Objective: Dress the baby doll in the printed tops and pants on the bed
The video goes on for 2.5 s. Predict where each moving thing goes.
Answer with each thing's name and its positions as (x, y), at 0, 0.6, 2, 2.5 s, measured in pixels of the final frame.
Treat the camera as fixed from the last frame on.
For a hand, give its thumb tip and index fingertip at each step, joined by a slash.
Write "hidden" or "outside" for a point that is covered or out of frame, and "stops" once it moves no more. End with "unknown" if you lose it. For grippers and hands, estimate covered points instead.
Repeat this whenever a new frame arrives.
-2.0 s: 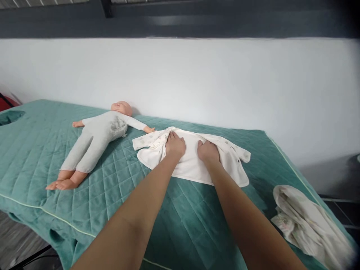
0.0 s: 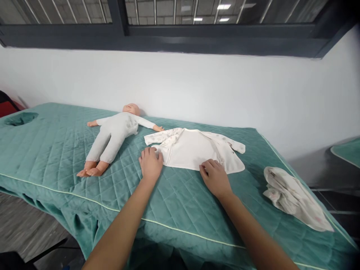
left hand: (160, 153)/(156, 151) (157, 152)/(155, 146) (158, 153)/(153, 148) (152, 142)/(146, 138)
right hand: (201, 165)/(201, 170) (178, 136)/(180, 134) (175, 134)/(173, 131) (173, 142)/(173, 134)

